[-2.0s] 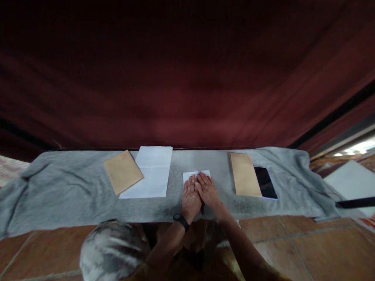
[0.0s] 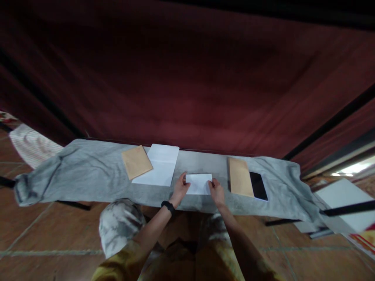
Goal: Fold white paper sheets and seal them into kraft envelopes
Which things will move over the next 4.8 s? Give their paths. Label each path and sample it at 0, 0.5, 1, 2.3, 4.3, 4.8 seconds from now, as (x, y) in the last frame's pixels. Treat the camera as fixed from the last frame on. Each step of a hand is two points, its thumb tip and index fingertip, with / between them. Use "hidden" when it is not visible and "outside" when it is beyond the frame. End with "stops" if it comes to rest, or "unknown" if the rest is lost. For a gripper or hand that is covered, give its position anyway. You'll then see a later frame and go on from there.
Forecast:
kraft envelope: (137, 162) (137, 162) (137, 162) (137, 162) (145, 176) (179, 190)
left hand: (189, 183)/(187, 173) (197, 188)/(197, 179) (198, 192)/(196, 180) (203, 196)/(203, 183) (153, 186)/(149, 186) (187, 204)/(185, 204)
right hand: (210, 181)/(208, 183) (209, 182)/(211, 174) (204, 190)/(205, 180) (205, 191)/(207, 180) (202, 191)/(201, 183) (193, 200)/(191, 200)

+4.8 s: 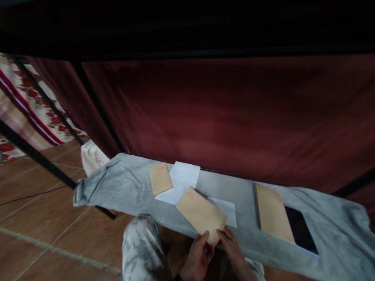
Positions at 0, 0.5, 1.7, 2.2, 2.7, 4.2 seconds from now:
kraft envelope: (201, 214) (212, 218) (224, 223) (224, 231) (227, 236) (193, 208)
left hand: (209, 233)/(207, 233) (226, 251)/(224, 243) (219, 231)/(231, 216) (219, 247)/(232, 225) (215, 250)/(226, 220) (187, 220)/(190, 198)
right hand: (217, 230)/(213, 228) (231, 230)/(226, 226) (247, 236)/(239, 226) (239, 234)/(235, 229) (242, 231)/(237, 233) (243, 212)/(241, 212)

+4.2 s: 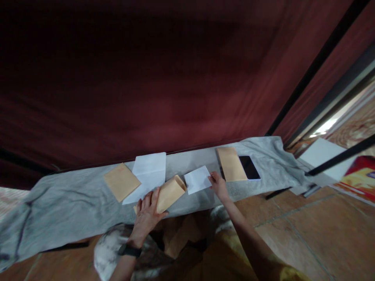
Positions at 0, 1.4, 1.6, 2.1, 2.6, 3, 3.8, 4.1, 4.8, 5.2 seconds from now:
small folded white paper: (198, 180) (203, 178) (203, 178) (201, 174) (205, 175) hidden hidden hidden hidden hidden
kraft envelope: (162, 197) (172, 194) (172, 193) (182, 186) (185, 184) (186, 185) (187, 185) (188, 185) (186, 182) (185, 181)
left hand: (163, 209)/(158, 189) (174, 206)/(168, 185) (174, 206)/(170, 184) (183, 200)/(179, 177) (186, 199)/(182, 177) (185, 199)/(183, 177) (186, 198)/(185, 177) (187, 199)/(185, 178) (185, 198)/(189, 197) (189, 190)/(187, 190)
right hand: (209, 177)/(208, 178) (215, 174)/(213, 176) (214, 174)/(213, 176) (205, 178)/(204, 180) (204, 181)/(204, 180) (201, 181)/(201, 180) unknown

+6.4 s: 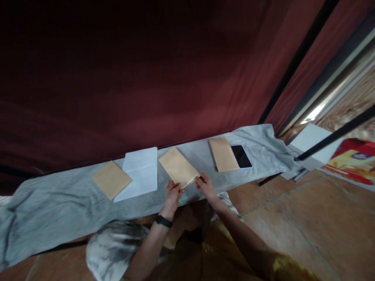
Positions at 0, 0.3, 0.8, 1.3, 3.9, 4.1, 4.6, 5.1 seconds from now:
left hand: (183, 186)/(179, 179) (176, 183)/(172, 174) (181, 191)/(178, 182) (178, 185)/(178, 182) unknown
right hand: (196, 178)/(195, 178) (198, 183)/(193, 181) (191, 187)/(187, 184) (190, 184)/(186, 182) (189, 173)/(184, 180) (186, 178)/(184, 185) (191, 190)/(187, 181) (190, 190)/(186, 179)

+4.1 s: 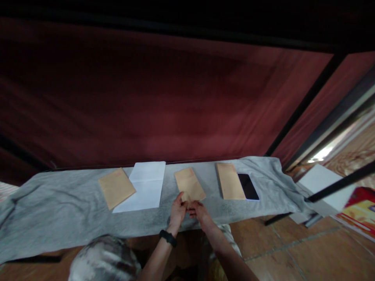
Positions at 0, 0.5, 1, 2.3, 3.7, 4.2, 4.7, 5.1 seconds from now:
kraft envelope: (190, 186) (185, 187) (186, 189) (186, 187) (189, 183) (213, 181) (197, 188) (196, 190)
left hand: (186, 202)/(185, 191) (187, 198)/(187, 189) (196, 182)/(194, 173) (190, 212)/(187, 198) (192, 202)/(185, 200) (210, 203)/(205, 198) (195, 203)/(193, 197) (192, 208)/(189, 198)
right hand: (192, 200)/(188, 207) (195, 214)/(192, 202) (194, 214)/(192, 200) (219, 196)/(214, 192) (210, 211)/(205, 213) (224, 200)/(217, 207) (212, 201)/(205, 207) (195, 188)/(195, 181)

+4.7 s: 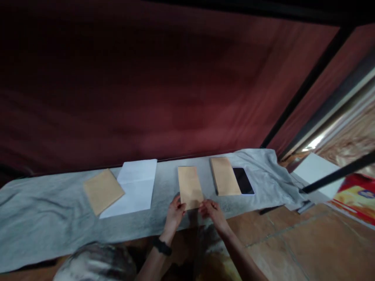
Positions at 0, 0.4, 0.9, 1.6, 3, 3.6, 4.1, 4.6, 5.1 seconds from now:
kraft envelope: (190, 187) (191, 188) (207, 158) (216, 164) (225, 179) stops
creased white paper sheet: (134, 187) (134, 187) (134, 187) (134, 187) (132, 189) (131, 188) (169, 195) (174, 189) (174, 189)
left hand: (188, 204)/(185, 197) (185, 209)/(182, 198) (189, 199)/(192, 188) (208, 202)/(211, 192) (151, 210)/(141, 201) (137, 212)/(145, 205) (183, 221)/(187, 215) (164, 211)/(160, 200) (170, 204)/(168, 193)
right hand: (204, 201)/(198, 207) (188, 187)/(187, 179) (208, 209)/(204, 209) (212, 195)/(213, 197) (225, 196)/(223, 197) (212, 203)/(214, 202) (187, 207)/(188, 207) (192, 199)/(192, 198) (190, 194)/(189, 186)

